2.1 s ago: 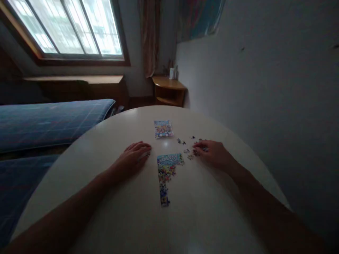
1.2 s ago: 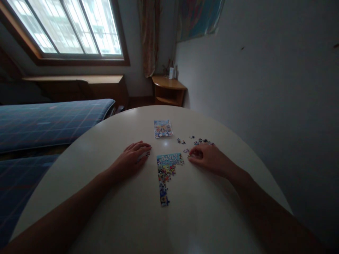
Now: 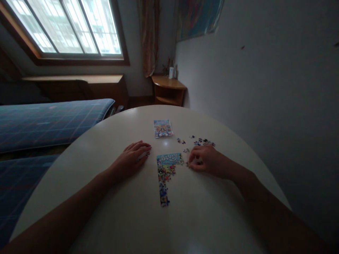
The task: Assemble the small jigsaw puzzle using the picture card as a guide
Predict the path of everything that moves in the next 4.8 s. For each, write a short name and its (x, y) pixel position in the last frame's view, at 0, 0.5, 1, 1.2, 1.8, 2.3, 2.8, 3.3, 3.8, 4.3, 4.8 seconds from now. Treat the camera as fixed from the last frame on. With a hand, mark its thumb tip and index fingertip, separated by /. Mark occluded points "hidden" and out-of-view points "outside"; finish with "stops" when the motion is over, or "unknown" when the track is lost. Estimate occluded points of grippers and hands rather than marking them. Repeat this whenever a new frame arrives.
small colorful jigsaw piece: (188, 164) (180, 166) (178, 167) stops
small multicolored jigsaw piece: hidden hidden hidden hidden hidden hidden hidden hidden (212, 144) (192, 150) (193, 152)
right hand: (191, 165)/(191, 165) (182, 168)/(181, 166) (181, 168)/(180, 167) (180, 169)/(177, 166) (182, 167)/(178, 166) (181, 168)/(176, 163) (178, 171)/(175, 167) (179, 167)/(177, 168) (215, 141)/(209, 137) (196, 154)/(192, 153) (195, 155)/(195, 154)

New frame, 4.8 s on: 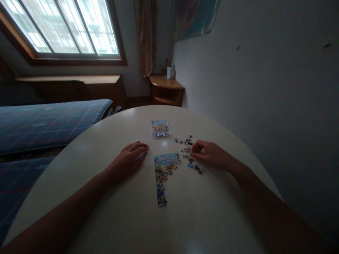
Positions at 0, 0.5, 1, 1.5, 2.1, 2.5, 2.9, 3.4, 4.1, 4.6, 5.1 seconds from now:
small multicolored jigsaw piece: (190, 152) (190, 150) (186, 155) (173, 167) (173, 170) stops
small patterned jigsaw piece: hidden hidden hidden hidden hidden hidden hidden hidden (199, 155) (194, 155) (187, 151)
right hand: (193, 154)/(193, 153) (192, 151)/(189, 150) (190, 156)/(186, 156) (175, 167)/(174, 164) (175, 169)/(177, 168) (177, 170)/(175, 171) (174, 170)/(175, 170) (176, 170)/(175, 172) (201, 154)/(202, 155) (196, 155)/(196, 154) (191, 153)/(186, 152)

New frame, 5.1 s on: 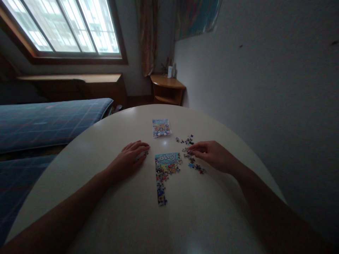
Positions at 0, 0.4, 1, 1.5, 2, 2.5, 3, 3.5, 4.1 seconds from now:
small patterned jigsaw piece: (188, 150) (188, 153) (187, 149) (187, 148) (177, 165) (178, 172) stops
right hand: (192, 153)/(187, 152) (191, 156)/(188, 156) (190, 151)/(189, 147) (190, 150)/(187, 150) (180, 166)/(177, 167) (181, 171)/(177, 172) (185, 169)/(183, 171) (183, 171)/(185, 175) (182, 173)/(182, 170)

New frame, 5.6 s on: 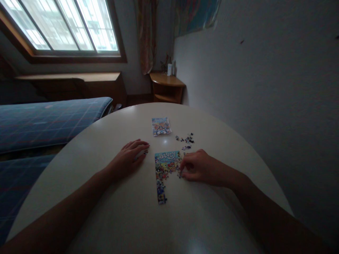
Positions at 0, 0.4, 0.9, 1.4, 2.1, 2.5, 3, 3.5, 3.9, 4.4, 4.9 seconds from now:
small patterned jigsaw piece: (180, 175) (181, 174) (180, 173) (182, 167) (180, 166) (179, 166) (179, 166) (176, 173) stops
right hand: (186, 174)/(182, 174) (183, 178)/(183, 172) (184, 176)/(184, 173) (185, 169)/(185, 166) (182, 167)/(183, 165) (181, 167)/(181, 164) (182, 167)/(181, 165) (180, 174)/(175, 173) (180, 177)/(179, 172) (181, 174)/(178, 170) (182, 176)/(177, 178)

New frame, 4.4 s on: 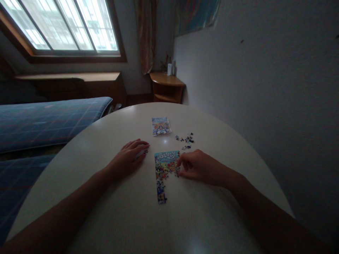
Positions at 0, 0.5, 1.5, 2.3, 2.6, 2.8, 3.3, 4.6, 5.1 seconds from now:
dark jigsaw piece: hidden hidden hidden (196, 148) (196, 149) (195, 148) (195, 148) (195, 156) (178, 167)
right hand: (181, 174)/(178, 170) (182, 176)/(177, 178) (189, 145)/(186, 135) (198, 146)/(193, 145) (199, 149)/(199, 150) (198, 151)/(198, 151) (197, 152)/(196, 152) (198, 158)/(198, 158) (182, 166)/(179, 168)

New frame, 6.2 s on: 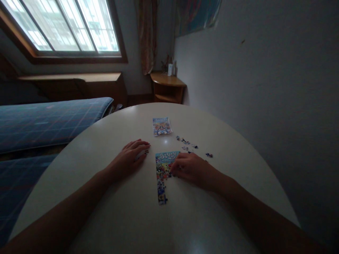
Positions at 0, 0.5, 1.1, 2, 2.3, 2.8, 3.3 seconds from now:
dark blue jigsaw piece: (208, 155) (208, 154) (207, 154) (206, 155) (202, 152) (189, 155) (185, 156)
right hand: (173, 171)/(172, 173) (181, 160)/(181, 158) (210, 154)/(210, 157) (210, 156)/(209, 157) (205, 153)/(202, 152) (192, 155)/(191, 155) (188, 158)/(187, 157)

